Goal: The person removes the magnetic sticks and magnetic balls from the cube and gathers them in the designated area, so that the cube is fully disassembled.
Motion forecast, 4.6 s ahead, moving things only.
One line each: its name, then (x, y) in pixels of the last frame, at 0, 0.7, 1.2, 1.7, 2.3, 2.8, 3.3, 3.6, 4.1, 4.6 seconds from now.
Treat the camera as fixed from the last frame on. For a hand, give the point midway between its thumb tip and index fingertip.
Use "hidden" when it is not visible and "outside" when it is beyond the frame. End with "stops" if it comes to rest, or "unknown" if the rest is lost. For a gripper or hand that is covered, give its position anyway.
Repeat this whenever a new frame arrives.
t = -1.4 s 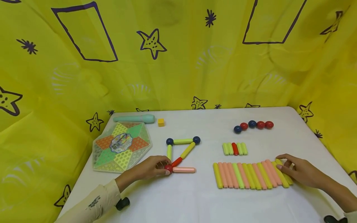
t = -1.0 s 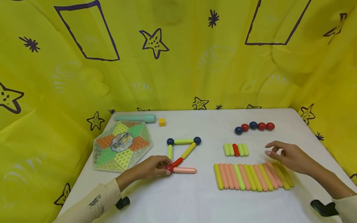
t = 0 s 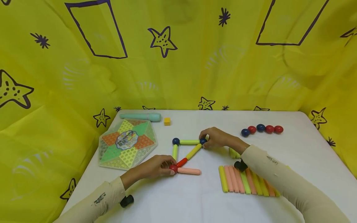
blue magnetic ball: (203, 142) (205, 143) (207, 142) (208, 145) (208, 146) (209, 148) (211, 147) (214, 136) (233, 124) (235, 128)
right hand: (204, 145) (205, 147) (207, 147) (207, 149) (206, 150) (206, 153) (206, 153) (212, 137) (232, 126) (235, 130)

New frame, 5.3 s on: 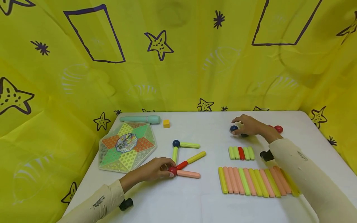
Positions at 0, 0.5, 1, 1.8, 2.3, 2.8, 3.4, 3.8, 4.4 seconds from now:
long yellow magnetic stick: (196, 157) (196, 157) (195, 159) (202, 152) (253, 152) (304, 177) (300, 180) (295, 180) (295, 180)
right hand: (234, 129) (202, 153) (197, 161) (200, 149) (252, 148) (301, 170) (296, 172) (291, 166) (212, 133)

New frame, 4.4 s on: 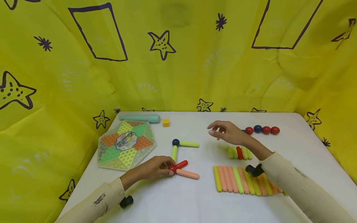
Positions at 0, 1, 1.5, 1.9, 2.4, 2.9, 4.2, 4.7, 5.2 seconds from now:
long light green magnetic stick: (189, 144) (186, 141) (183, 139) (190, 137) (246, 146) (302, 170) (299, 177) stops
long pink magnetic stick: (188, 174) (188, 174) (188, 174) (188, 174) (188, 174) (188, 174) (188, 174) (188, 174) (193, 167)
right hand: (212, 133) (185, 145) (182, 144) (190, 142) (241, 142) (295, 163) (201, 167) (189, 177) (195, 170)

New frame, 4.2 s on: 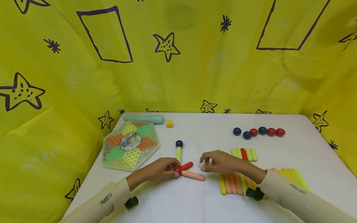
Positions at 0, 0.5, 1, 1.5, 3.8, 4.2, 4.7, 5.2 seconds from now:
long pink magnetic stick: (193, 175) (190, 175) (196, 168) (215, 159) (310, 179) stops
short red magnetic stick: (187, 166) (187, 166) (187, 166) (187, 166) (187, 166) (187, 166) (186, 167) (192, 160)
right hand: (204, 168) (192, 178) (198, 171) (213, 158) (290, 153) (211, 157) (190, 171) (197, 164)

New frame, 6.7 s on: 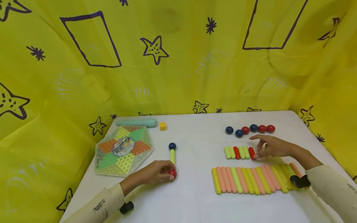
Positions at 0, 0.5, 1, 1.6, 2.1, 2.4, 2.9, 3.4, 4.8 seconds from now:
blue magnetic ball: (172, 146) (172, 146) (173, 146) (174, 144) (192, 132) (211, 123) (220, 130) (221, 130) (222, 132)
red magnetic ball: (173, 174) (173, 174) (173, 174) (172, 174) (173, 174) (173, 174) (173, 174) (173, 174) (185, 174)
light green magnetic stick: (173, 158) (173, 158) (173, 158) (173, 158) (173, 158) (173, 158) (173, 158) (173, 158) (179, 164)
left hand: (177, 175) (178, 175) (177, 175) (177, 176) (177, 175) (177, 176) (177, 176) (177, 175) (180, 164)
right hand: (255, 148) (203, 137) (177, 148) (176, 148) (193, 134) (212, 125) (222, 132) (223, 131) (197, 163)

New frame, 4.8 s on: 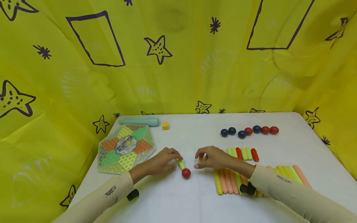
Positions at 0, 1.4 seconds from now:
red magnetic ball: (186, 173) (227, 155)
right hand: (198, 163) (225, 158)

